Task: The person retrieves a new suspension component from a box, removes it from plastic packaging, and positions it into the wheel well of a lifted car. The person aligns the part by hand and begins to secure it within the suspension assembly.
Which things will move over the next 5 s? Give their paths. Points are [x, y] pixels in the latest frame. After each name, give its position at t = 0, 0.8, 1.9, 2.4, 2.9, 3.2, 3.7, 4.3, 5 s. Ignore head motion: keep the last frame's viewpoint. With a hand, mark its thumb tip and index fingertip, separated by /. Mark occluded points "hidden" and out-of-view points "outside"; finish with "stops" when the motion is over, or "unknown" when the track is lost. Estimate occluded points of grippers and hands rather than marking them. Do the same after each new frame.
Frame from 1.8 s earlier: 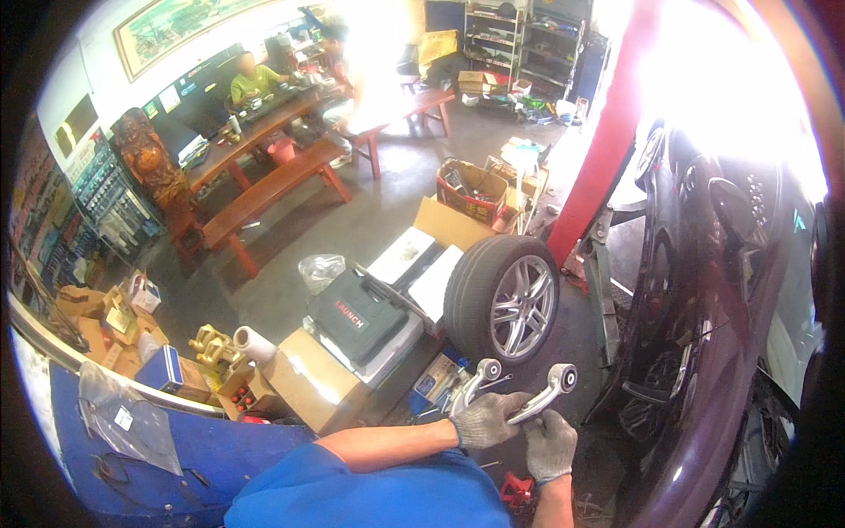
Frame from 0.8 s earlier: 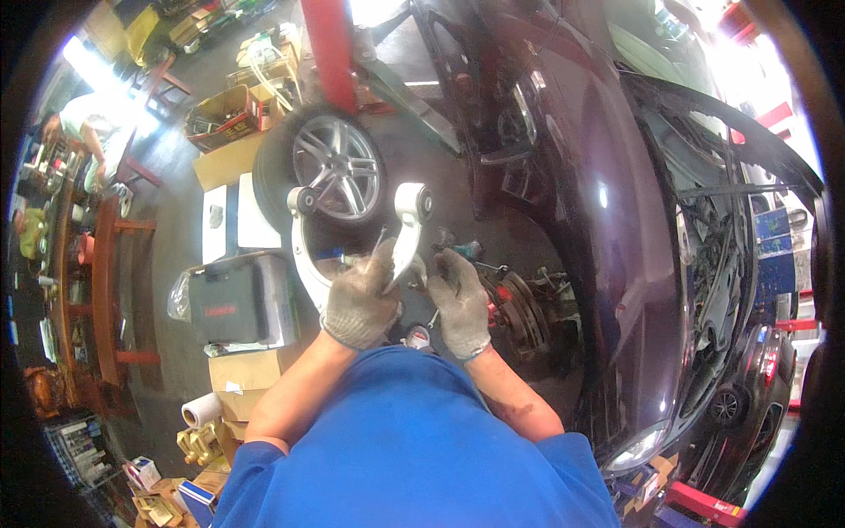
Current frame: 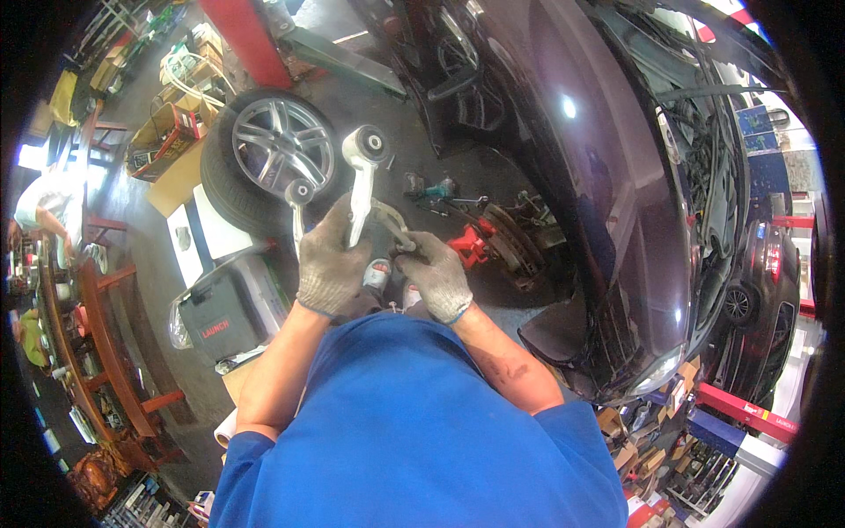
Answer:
silver U-shaped control arm: [353, 224] [364, 207] [416, 200] [466, 252] [451, 293] [456, 281] [472, 299] [498, 336] [517, 297]
left hand: [363, 235]/[358, 191] [377, 219]/[375, 180] [434, 222]/[426, 194] [484, 278]/[478, 254] [386, 244]/[382, 243] [447, 255]/[457, 260] [464, 289]/[470, 282] [362, 331]/[364, 328] [455, 271]/[452, 267]
right hand: [401, 262]/[400, 238] [399, 244]/[402, 230] [387, 283]/[395, 266] [433, 296]/[437, 294] [471, 309]/[464, 297] [481, 295]/[469, 288] [486, 313]/[480, 302] [509, 344]/[510, 342] [526, 312]/[536, 294]

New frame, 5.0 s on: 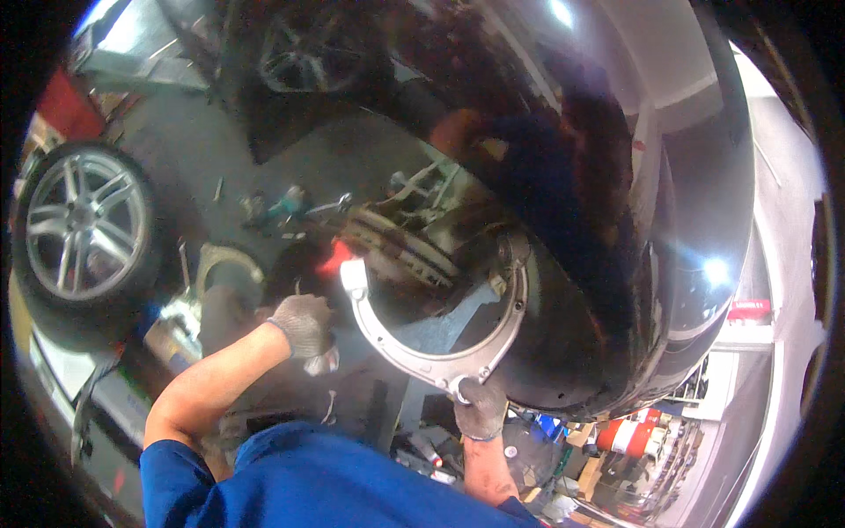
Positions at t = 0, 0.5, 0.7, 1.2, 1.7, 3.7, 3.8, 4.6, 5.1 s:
silver U-shaped control arm: [440, 363] [419, 350] [446, 326] [532, 274] [541, 224] [572, 147] [573, 148] [557, 137] [564, 121]
left hand: [327, 337]/[323, 329] [431, 253]/[441, 223] [429, 249]/[439, 222] [428, 252]/[438, 226] [424, 260]/[434, 227] [419, 263]/[437, 222] [420, 264]/[437, 224] [423, 266]/[435, 233] [423, 268]/[436, 245]
right hand: [465, 387]/[469, 345] [445, 369]/[451, 372] [462, 350]/[473, 359] [556, 331]/[559, 308] [538, 277]/[559, 260] [574, 144]/[590, 138] [570, 145]/[587, 139] [556, 137]/[567, 125] [561, 118]/[576, 113]

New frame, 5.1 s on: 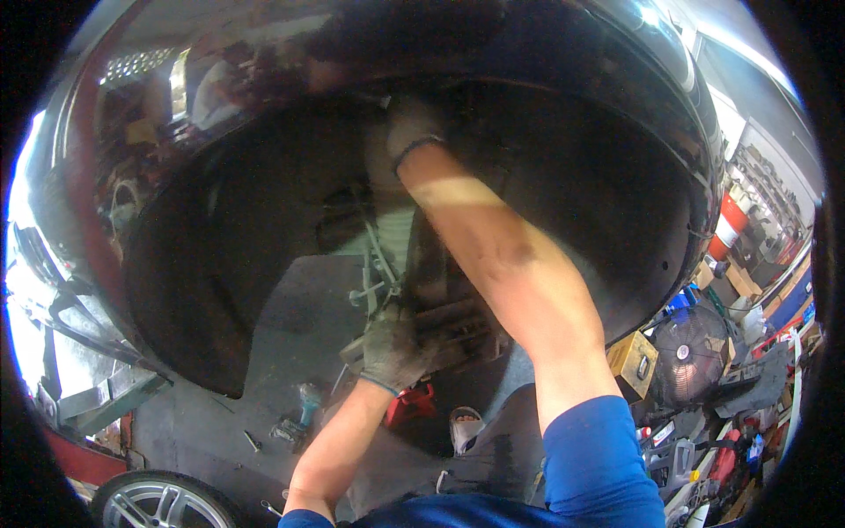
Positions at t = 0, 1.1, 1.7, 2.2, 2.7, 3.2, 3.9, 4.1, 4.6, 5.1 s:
silver U-shaped control arm: [383, 102] [396, 102] [392, 77] [392, 83] hidden hidden hidden hidden hidden hidden
left hand: [442, 336]/[430, 307] [384, 210]/[382, 201] [407, 120]/[407, 101] [421, 101]/[413, 93] [425, 105]/[420, 87] [410, 105]/[406, 95] [414, 103]/[409, 96] [424, 104]/[409, 92] [402, 105]/[399, 102] [403, 103]/[398, 96]
right hand: [376, 101]/[383, 86] [400, 121]/[399, 97] [458, 72]/[436, 72] [471, 76]/[453, 75] [467, 93]/[463, 81] [477, 98]/[471, 86] [479, 103]/[477, 95] [458, 82]/[453, 75] [439, 77]/[440, 67] unknown

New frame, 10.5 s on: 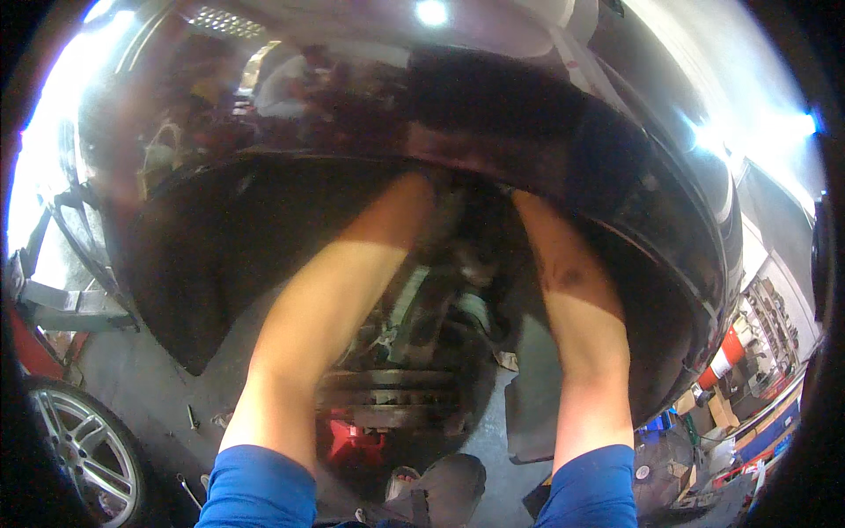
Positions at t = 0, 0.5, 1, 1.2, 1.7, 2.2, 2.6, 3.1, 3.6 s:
silver U-shaped control arm: hidden hidden [473, 123] [454, 119] [439, 116] [440, 113] [441, 111] [455, 116] hidden
right hand: [488, 142]/[488, 126] [483, 138]/[481, 122] [483, 127]/[477, 109] [473, 145]/[463, 122] [452, 113]/[442, 91] [456, 107]/[456, 91] [457, 105]/[455, 86] [494, 130]/[485, 103] [485, 322]/[481, 287]

